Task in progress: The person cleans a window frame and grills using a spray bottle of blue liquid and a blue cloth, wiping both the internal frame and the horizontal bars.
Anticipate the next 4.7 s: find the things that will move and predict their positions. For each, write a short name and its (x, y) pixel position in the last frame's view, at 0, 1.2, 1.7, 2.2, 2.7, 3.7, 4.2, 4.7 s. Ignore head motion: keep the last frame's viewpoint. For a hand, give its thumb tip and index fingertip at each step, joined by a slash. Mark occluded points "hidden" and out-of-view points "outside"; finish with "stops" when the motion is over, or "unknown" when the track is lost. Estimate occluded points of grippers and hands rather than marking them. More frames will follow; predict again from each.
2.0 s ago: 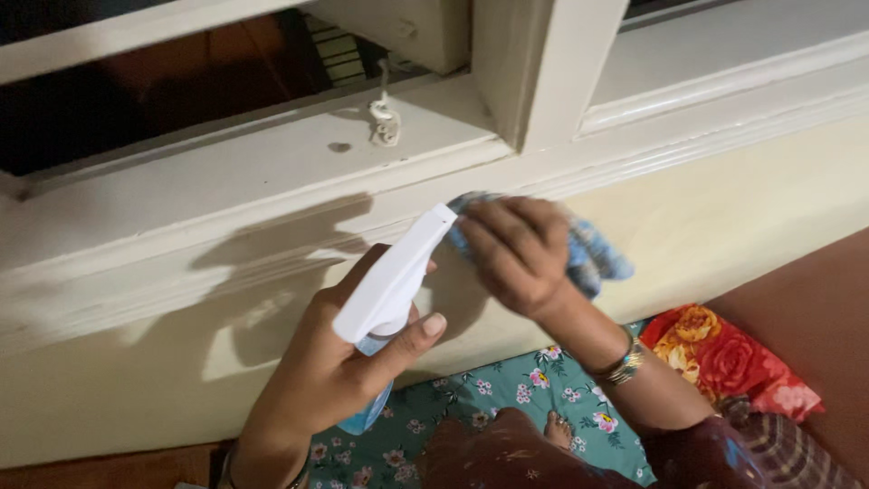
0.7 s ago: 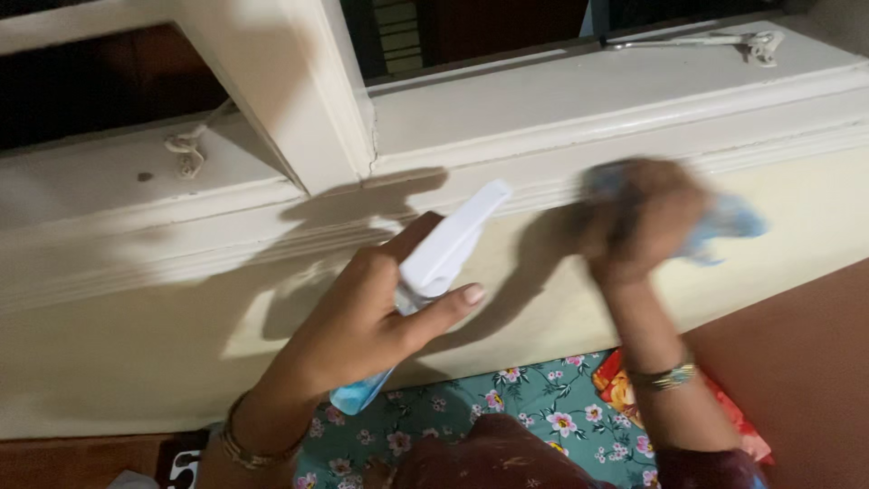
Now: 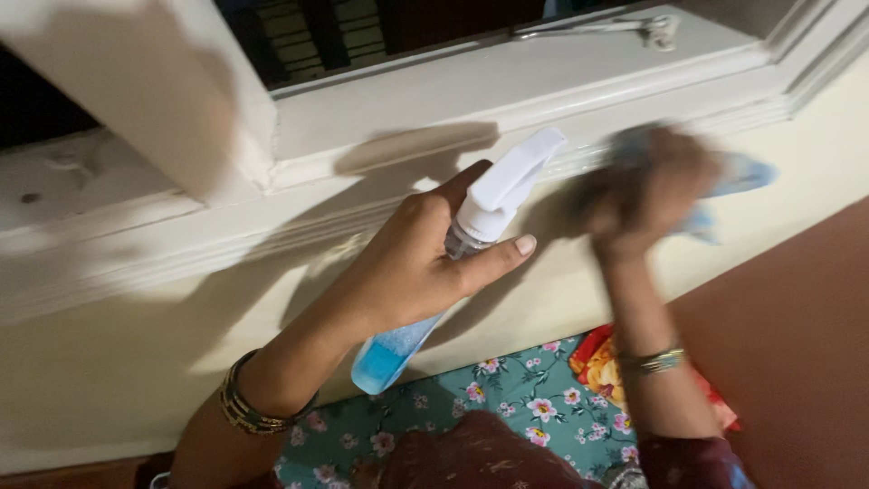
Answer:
spray bottle of blue liquid: (464, 244) (551, 215) (530, 209) (448, 259) (471, 278) (543, 252) (521, 276) (521, 280)
blue cleaning cloth: (679, 177) (770, 162) (724, 145) (692, 178) (616, 209) (798, 49) (725, 133) (559, 153)
left hand: (530, 253)/(516, 205) (633, 226)/(630, 168) (617, 205)/(601, 164) (522, 258)/(511, 209) (537, 285)/(536, 220) (619, 264)/(611, 185) (595, 293)/(594, 220) (590, 297)/(593, 194)
right hand: (614, 171)/(647, 134) (698, 150)/(714, 110) (720, 153)/(743, 96) (707, 165)/(732, 116) (650, 185)/(659, 153) outside (721, 132)/(755, 96) (556, 187)/(569, 149)

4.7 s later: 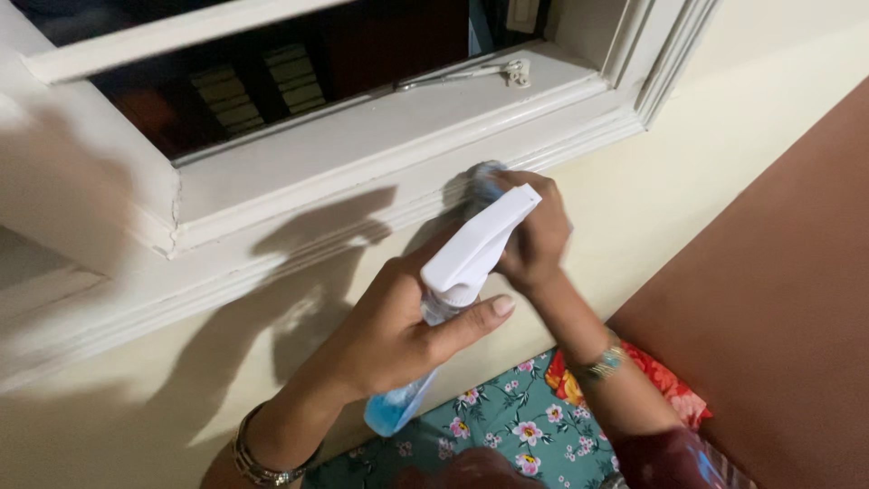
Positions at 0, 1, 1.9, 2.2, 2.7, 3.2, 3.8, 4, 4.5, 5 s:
spray bottle of blue liquid: (448, 302) (467, 302) (459, 313) (457, 298) (453, 308) (460, 315) (503, 282) (546, 246) (557, 241) (461, 289)
blue cleaning cloth: (485, 185) (647, 42) (462, 211) (570, 201) (552, 199) (644, 165) (604, 253) (593, 275) (662, 175) (595, 210)
left hand: (507, 309)/(500, 220) (524, 308)/(522, 252) (520, 324)/(517, 256) (511, 312)/(510, 259) (511, 313)/(507, 261) (518, 328)/(518, 271) (558, 285)/(557, 258) (602, 245)/(596, 223) (609, 229)/(587, 194) (514, 288)/(498, 238)
right hand: (487, 215)/(493, 181) (622, 38)/outside (458, 243)/(511, 197) (545, 214)/(595, 179) (509, 222)/(562, 171) (639, 164)/(670, 129) (491, 305)/(511, 267) (600, 276)/(630, 244) (669, 167)/(719, 133) (596, 213)/(612, 187)

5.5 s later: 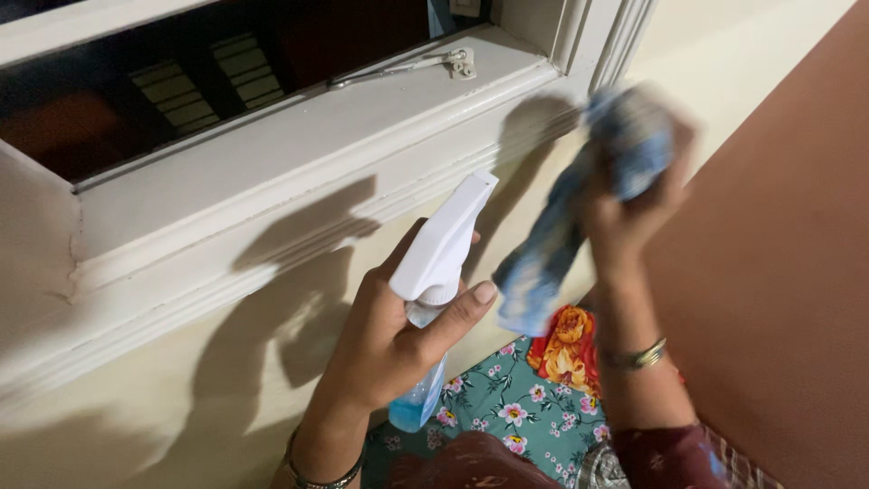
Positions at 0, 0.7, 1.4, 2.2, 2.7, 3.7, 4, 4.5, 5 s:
spray bottle of blue liquid: (430, 292) (432, 285) (349, 339) (285, 381) (267, 400) (254, 403) (243, 405) (241, 406) (270, 397)
blue cleaning cloth: (604, 170) (657, 144) (588, 159) (492, 218) (502, 208) (421, 247) (409, 258) (374, 272) (546, 188)
left hand: (489, 289)/(473, 231) (490, 283)/(479, 229) (401, 331)/(390, 275) (343, 387)/(342, 352) (324, 396)/(321, 370) (305, 397)/(295, 340) (300, 396)/(291, 340) (296, 402)/(286, 343) (321, 394)/(314, 339)
right hand: (602, 145)/(636, 112) (652, 114)/(677, 59) (571, 177)/(601, 126) (445, 238)/(455, 190) (474, 212)/(511, 199) (400, 254)/(396, 223) (406, 238)/(410, 210) (354, 266)/(352, 248) (526, 168)/(544, 175)

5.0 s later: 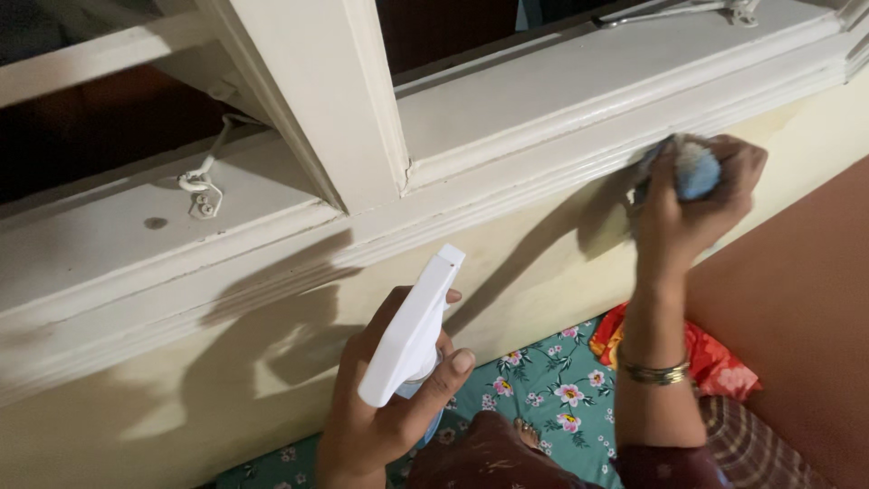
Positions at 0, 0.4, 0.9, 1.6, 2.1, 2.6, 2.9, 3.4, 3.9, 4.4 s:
spray bottle of blue liquid: (413, 349) (445, 341) (399, 366) (370, 369) (371, 365) (402, 359) (448, 356) (462, 354) (455, 324) (447, 320)
blue cleaning cloth: (687, 171) (506, 244) (694, 151) (457, 245) (691, 160) (710, 270) (646, 383) (732, 233) (768, 118) (493, 179)
left hand: (470, 352)/(452, 297) (499, 351)/(485, 291) (456, 366)/(436, 309) (425, 369)/(408, 309) (425, 370)/(413, 310) (455, 364)/(442, 304) (496, 363)/(484, 310) (514, 361)/(501, 304) (506, 328)/(489, 276) (499, 322)/(483, 271)
right hand: (667, 148)/(686, 157) (478, 243)/(500, 215) (685, 129)/(700, 137) (446, 250)/(462, 207) (720, 140)/(769, 113) (680, 294)/(700, 273) (627, 379)/(634, 377) (835, 241)/(810, 192) (821, 95)/(855, 72) (468, 211)/(489, 171)

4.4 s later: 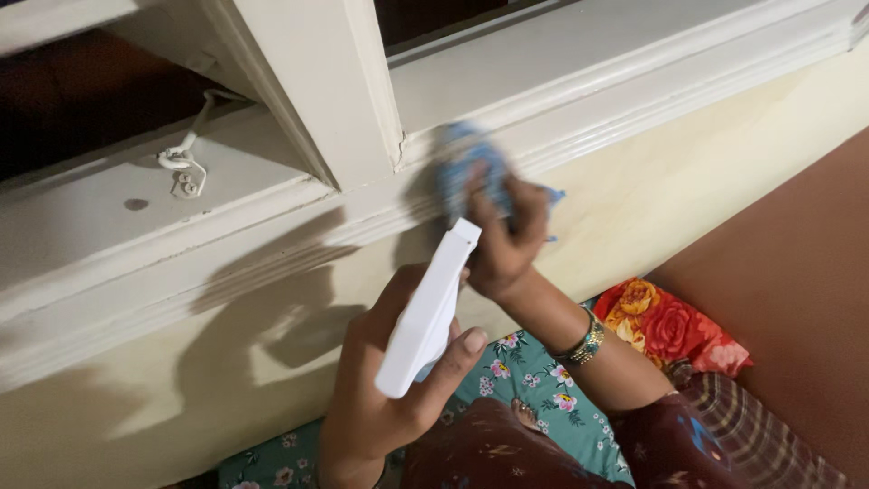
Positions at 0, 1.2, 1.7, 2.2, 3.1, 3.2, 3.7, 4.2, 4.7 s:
spray bottle of blue liquid: (426, 329) (502, 310) (553, 296) (542, 276) (286, 406) (284, 413) (379, 330) (285, 392) (191, 452)
blue cleaning cloth: (478, 177) (774, 73) (606, 151) (770, 96) (357, 260) (345, 263) (593, 198) (491, 238) (355, 261)
left hand: (480, 332)/(464, 277) (557, 310)/(533, 260) (606, 291)/(570, 238) (603, 294)/(584, 238) (347, 420)/(332, 331) (342, 428)/(327, 337) (428, 329)/(416, 275) (338, 391)/(327, 333) (259, 456)/(247, 380)
right hand: (452, 210)/(473, 169) (787, 85)/(862, 46) (542, 170)/(576, 139) (727, 165)/(738, 118) (325, 308)/(267, 300) (305, 309)/(244, 309) (572, 226)/(593, 167) (435, 248)/(429, 212) (305, 283)/(274, 264)

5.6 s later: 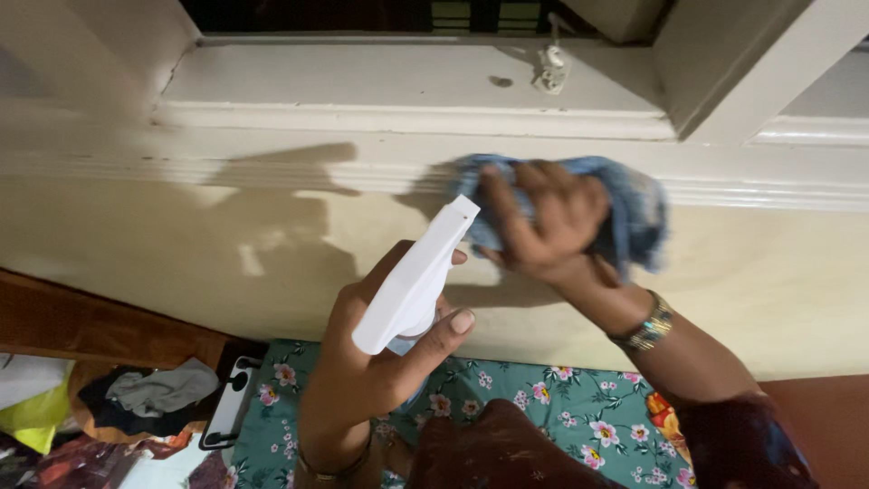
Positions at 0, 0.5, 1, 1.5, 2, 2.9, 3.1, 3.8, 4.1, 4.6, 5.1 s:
spray bottle of blue liquid: (409, 302) (403, 295) (423, 287) (458, 285) (521, 282) (565, 283) (582, 288) (634, 282) (624, 290) (575, 292) (479, 287)
blue cleaning cloth: (570, 206) (556, 180) (756, 220) (612, 203) (688, 216) outside (780, 191) outside outside outside (743, 190)
left hand: (465, 322)/(461, 261) (453, 313)/(444, 265) (481, 305)/(476, 263) (516, 307)/(512, 250) (572, 308)/(570, 252) (624, 310)/(619, 256) (640, 313)/(635, 253) (696, 308)/(686, 255) (687, 313)/(676, 256) (628, 308)/(619, 247) (534, 308)/(525, 251)
right hand: (480, 241)/(495, 167) (493, 195)/(481, 166) (682, 198)/(730, 175) (539, 215)/(555, 175) (619, 199)/(650, 174) outside (732, 190)/(847, 178) outside outside outside (706, 230)/(723, 204)

